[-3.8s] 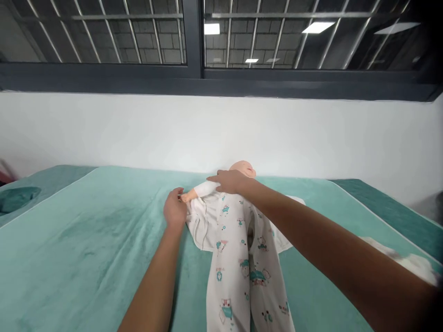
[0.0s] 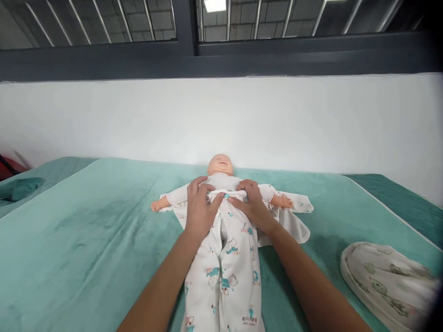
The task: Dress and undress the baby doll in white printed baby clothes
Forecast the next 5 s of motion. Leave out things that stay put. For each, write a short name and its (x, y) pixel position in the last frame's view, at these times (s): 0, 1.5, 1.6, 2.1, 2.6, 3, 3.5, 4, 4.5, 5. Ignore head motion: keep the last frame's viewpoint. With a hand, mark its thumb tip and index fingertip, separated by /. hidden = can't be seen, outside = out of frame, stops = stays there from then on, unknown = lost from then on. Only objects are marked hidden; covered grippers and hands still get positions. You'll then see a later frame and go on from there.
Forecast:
baby doll: (222, 185) (222, 185) (222, 185) (222, 185) (222, 185) (222, 185) (222, 185) (228, 203) (148, 193) (127, 201)
white baby pants with teal print: (224, 258) (223, 315) (223, 314) outside outside hidden outside (160, 276) (160, 276) (152, 315)
white baby shirt with teal print: (284, 221) (284, 221) (284, 221) (284, 221) (284, 221) (284, 221) (284, 221) (284, 221) (284, 221) (234, 223)
left hand: (220, 194)/(215, 192) outside/(198, 279) outside/(205, 294) outside unknown
right hand: (230, 199)/(237, 193) outside/(253, 291) outside/(254, 296) outside unknown

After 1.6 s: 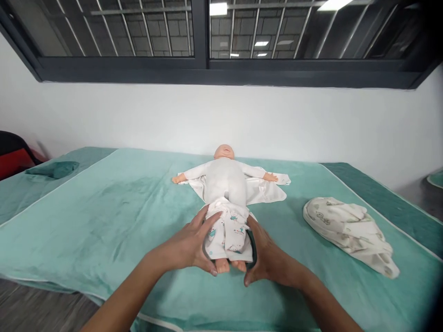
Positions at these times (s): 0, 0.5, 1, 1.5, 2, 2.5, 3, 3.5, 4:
baby doll: (225, 178) (225, 178) (225, 178) (225, 178) (225, 178) (229, 181) (169, 171) (160, 171) (160, 171)
white baby pants with teal print: (228, 232) (233, 240) (240, 262) (224, 218) (178, 245) (185, 218) (185, 218) (183, 237) (220, 229)
white baby shirt with teal print: (262, 190) (262, 190) (262, 190) (262, 190) (262, 190) (262, 190) (262, 190) (233, 192) (248, 210)
left hand: (216, 276)/(219, 211) (229, 267)/(229, 232) (218, 240)/(227, 223) (204, 251)/(205, 215) (188, 185)/(195, 173) (216, 180)/(219, 180) (157, 170)/(163, 174) (186, 198)/(189, 192) (223, 160)/(223, 160)
right hand: (245, 287)/(246, 216) (244, 254)/(251, 229) (261, 233)/(256, 214) (256, 197)/(256, 166) (193, 176)/(196, 174) (225, 156)/(230, 155) (173, 148)/(178, 146) (216, 173)/(223, 175) (234, 155)/(233, 167)

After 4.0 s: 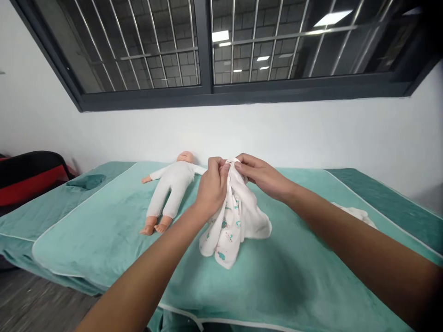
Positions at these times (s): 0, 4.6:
cream baby shirt with faint print: (356, 215) (328, 207)
left hand: (228, 170)/(228, 169) (289, 252)/(290, 245)
right hand: (235, 166)/(235, 175) (358, 189)/(356, 187)

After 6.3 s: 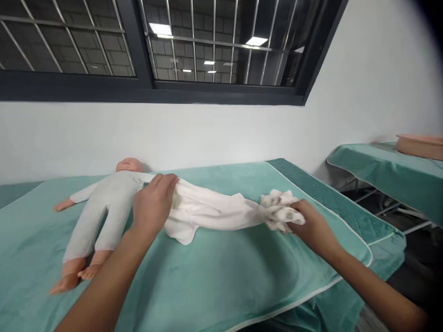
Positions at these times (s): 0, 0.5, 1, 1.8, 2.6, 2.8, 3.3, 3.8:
cream baby shirt with faint print: (208, 209) (198, 221) (173, 224) (196, 216) (198, 207) (199, 208) (204, 208) (199, 210)
cream baby pants with faint print: (280, 210) (289, 229) stops
left hand: (175, 182)/(176, 180) (173, 191)/(178, 188) (140, 187)/(140, 188) (139, 192)/(144, 189) (185, 191)/(180, 183) (188, 192)/(184, 190) (202, 207)/(203, 203) (214, 241)/(218, 227)
right hand: (285, 218)/(283, 212) (242, 217)/(234, 203) (204, 176)/(201, 177) (238, 181)/(233, 180) (211, 192)/(210, 178) (210, 191)/(210, 181) (246, 193)/(250, 197) (238, 188)/(235, 182)

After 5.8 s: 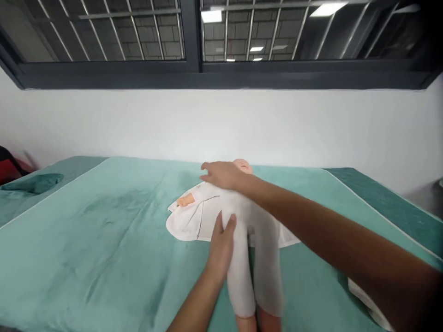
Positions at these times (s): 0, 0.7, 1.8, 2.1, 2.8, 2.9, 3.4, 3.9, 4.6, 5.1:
baby doll: (247, 212) (246, 204) (244, 203) (244, 203) (244, 203) (244, 203) (244, 203) (244, 203) (234, 196) (231, 198)
cream baby shirt with faint print: (201, 218) (209, 219) (208, 218) (211, 214) (235, 216) (238, 216) (217, 210) (222, 209) (273, 220) (271, 217)
left hand: (233, 218)/(226, 208) (199, 189)/(200, 190) (211, 192)/(205, 182) (206, 187)/(208, 187) (254, 180)/(250, 185) (243, 177)/(243, 180) (182, 205)/(183, 192) (163, 210)/(167, 194) (272, 192)/(274, 182) (265, 183)/(266, 177)
right hand: (204, 177)/(205, 171) (209, 181)/(209, 178) (257, 173)/(256, 176) (266, 186)/(269, 185) (252, 190)/(256, 182) (252, 190)/(256, 182) (254, 191)/(258, 180) (271, 190)/(266, 189) (307, 179)/(294, 183) (277, 195)/(286, 201)

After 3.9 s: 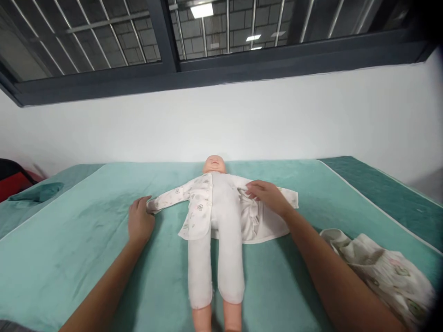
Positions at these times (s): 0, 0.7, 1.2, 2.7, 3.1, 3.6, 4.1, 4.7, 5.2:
cream baby shirt with faint print: (204, 208) (254, 217) (252, 214) (229, 194) (218, 199) (211, 202) (207, 208) (214, 207) (210, 204)
left hand: (147, 213)/(152, 197) (254, 189)/(255, 178) (245, 180)/(246, 173) (219, 171)/(229, 171) (207, 169)/(213, 166) (193, 187)/(196, 180) (171, 226)/(176, 234) (154, 202)/(156, 190) (172, 222)/(174, 210)
right hand: (250, 187)/(247, 186) (286, 173)/(276, 178) (259, 192)/(268, 196) (233, 214)/(225, 194) (221, 229)/(207, 219) (222, 231)/(221, 229) (235, 225)/(240, 232) (243, 206)/(242, 199) (243, 223)/(245, 213)

